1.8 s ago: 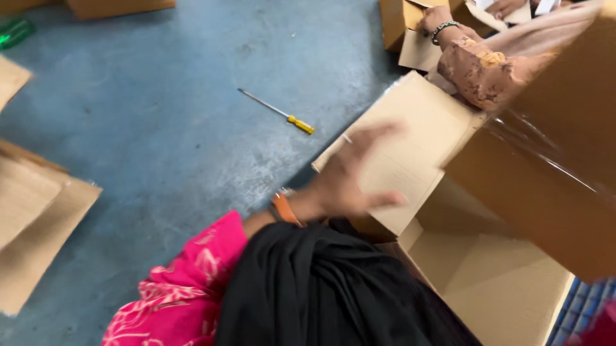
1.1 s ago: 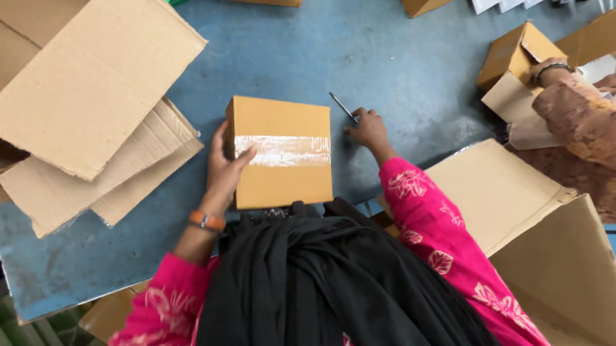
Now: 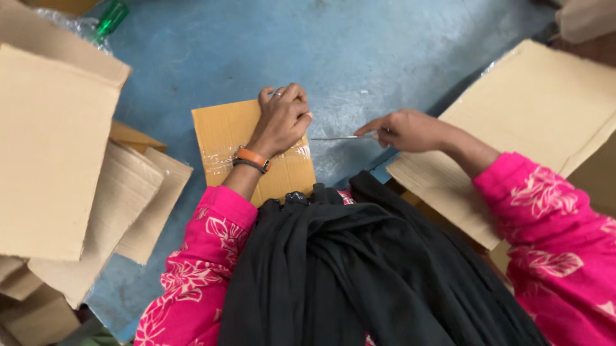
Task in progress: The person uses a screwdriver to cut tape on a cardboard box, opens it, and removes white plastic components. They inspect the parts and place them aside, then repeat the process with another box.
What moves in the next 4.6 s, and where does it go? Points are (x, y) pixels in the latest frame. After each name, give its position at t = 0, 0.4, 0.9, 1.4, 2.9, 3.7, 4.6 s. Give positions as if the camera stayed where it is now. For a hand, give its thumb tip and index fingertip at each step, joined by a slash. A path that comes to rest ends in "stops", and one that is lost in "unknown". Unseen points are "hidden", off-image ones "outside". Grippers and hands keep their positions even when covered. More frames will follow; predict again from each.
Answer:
small taped brown cardboard box: (252, 154) (256, 153) (257, 154) (261, 152) (266, 162) (262, 148) (252, 126)
yellow-handled screwdriver: (368, 136) (363, 137) (362, 142) (369, 124) (368, 149) (374, 126) (379, 92)
left hand: (309, 116)/(303, 121) (312, 114)/(303, 120) (309, 118)/(302, 123) (311, 97)/(302, 106) (317, 115)/(307, 127) (330, 131)/(316, 123) (289, 52)/(275, 63)
right hand: (381, 136)/(358, 132) (376, 138)/(350, 131) (366, 150)/(338, 129) (380, 134)/(351, 116) (370, 160)/(349, 138) (363, 133)/(355, 128) (394, 101)/(374, 92)

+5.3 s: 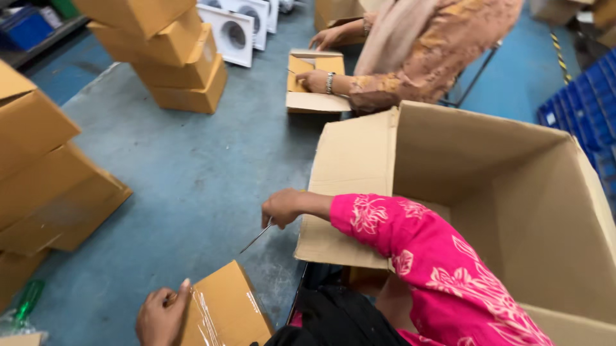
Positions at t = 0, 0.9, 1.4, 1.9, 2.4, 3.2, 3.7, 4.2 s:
small taped brown cardboard box: (219, 312) (233, 323) (236, 325) (232, 325) (204, 334) (203, 330) (205, 333) (204, 336)
yellow-handled screwdriver: (269, 226) (265, 241) (266, 241) (264, 247) (284, 267) (282, 285) (283, 284) (288, 282)
left hand: (193, 284)/(180, 295) (206, 275)/(207, 281) (212, 280)/(215, 285) (212, 280)/(215, 285) (222, 273)/(217, 279) (234, 310)/(225, 313) (242, 330)/(225, 315) (242, 331)/(225, 317)
right hand: (284, 227)/(266, 228) (269, 241)/(261, 242) (271, 242)/(256, 247) (270, 255)/(251, 258) (276, 266)/(279, 271) (277, 289)/(263, 291) (288, 289)/(263, 290) (295, 286)/(263, 287)

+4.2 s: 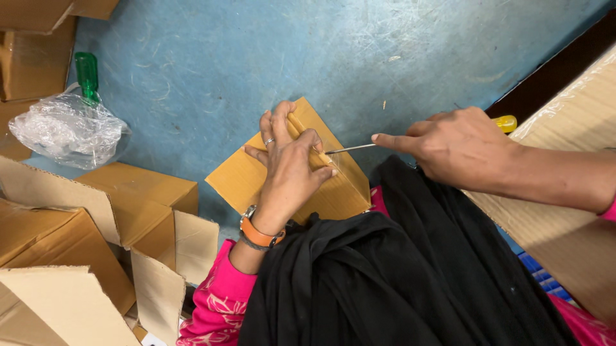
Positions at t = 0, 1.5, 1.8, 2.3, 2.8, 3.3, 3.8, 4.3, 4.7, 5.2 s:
small taped brown cardboard box: (289, 168) (290, 176) (287, 177) (280, 176) (291, 92) (324, 147) (329, 139) (331, 130) (329, 130) (326, 122)
yellow-handled screwdriver: (414, 139) (402, 139) (411, 151) (402, 131) (369, 32) (352, 73) (350, 73) (350, 63) (348, 62) outside
left hand: (333, 173)/(315, 155) (333, 179)/(314, 154) (333, 178)/(312, 155) (323, 177)/(318, 156) (258, 31)/(236, 33) (300, 124)/(282, 111) (298, 118)/(299, 94) (301, 102)/(304, 79) (305, 94)/(305, 66) (314, 104)/(311, 79)
right hand: (423, 149)/(372, 133) (411, 147)/(358, 138) (415, 154)/(365, 145) (411, 136)/(372, 132) (395, 44)/(351, 27) (345, 76)/(331, 63) (349, 79)/(332, 63) (350, 70)/(331, 53) (353, 71)/(335, 54) outside

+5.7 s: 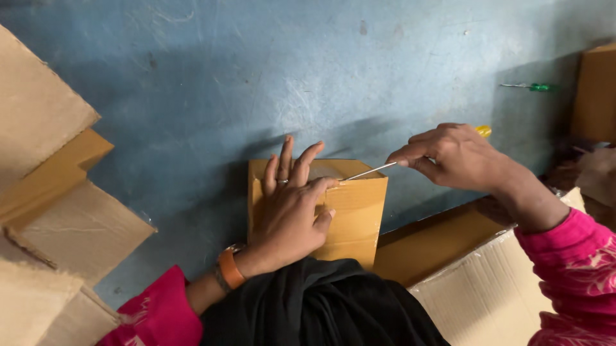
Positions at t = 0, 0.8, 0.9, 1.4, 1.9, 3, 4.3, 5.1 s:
small taped brown cardboard box: (320, 211) (320, 214) (320, 212) (313, 226) (315, 178) (304, 180) (331, 183) (298, 252)
yellow-handled screwdriver: (409, 158) (390, 161) (386, 166) (410, 212) (354, 220) (337, 187) (442, 270) (416, 253)
left hand: (328, 214)/(332, 187) (333, 207)/(329, 185) (334, 209)/(329, 186) (309, 183)/(307, 174) (286, 127)/(281, 127) (283, 127)/(277, 122) (305, 177)/(288, 150) (359, 276)/(330, 259)
right hand: (408, 163)/(393, 159) (391, 163)/(382, 160) (386, 166)/(376, 161) (402, 222)/(390, 195) (372, 237)/(345, 203) (348, 193)/(317, 162) (442, 277)/(442, 242) (417, 264)/(413, 230)

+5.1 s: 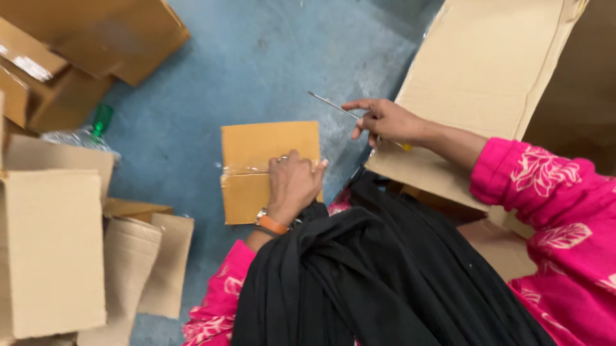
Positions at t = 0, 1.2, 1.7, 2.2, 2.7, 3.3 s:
small taped brown cardboard box: (271, 173) (263, 184) (280, 186) (271, 186) (255, 186) (253, 185)
yellow-handled screwdriver: (360, 119) (351, 148) (351, 135) (353, 136) (343, 151) (339, 148)
left hand: (326, 161)/(308, 170) (321, 224)/(316, 229) (324, 230)/(320, 225) (310, 206)/(302, 200) (282, 168)/(269, 135) (271, 180)/(274, 130)
right hand: (363, 124)/(345, 109) (353, 150)/(338, 142) (353, 137)/(337, 132) (354, 138)/(338, 131) (346, 153)/(331, 140) (342, 151)/(327, 142)

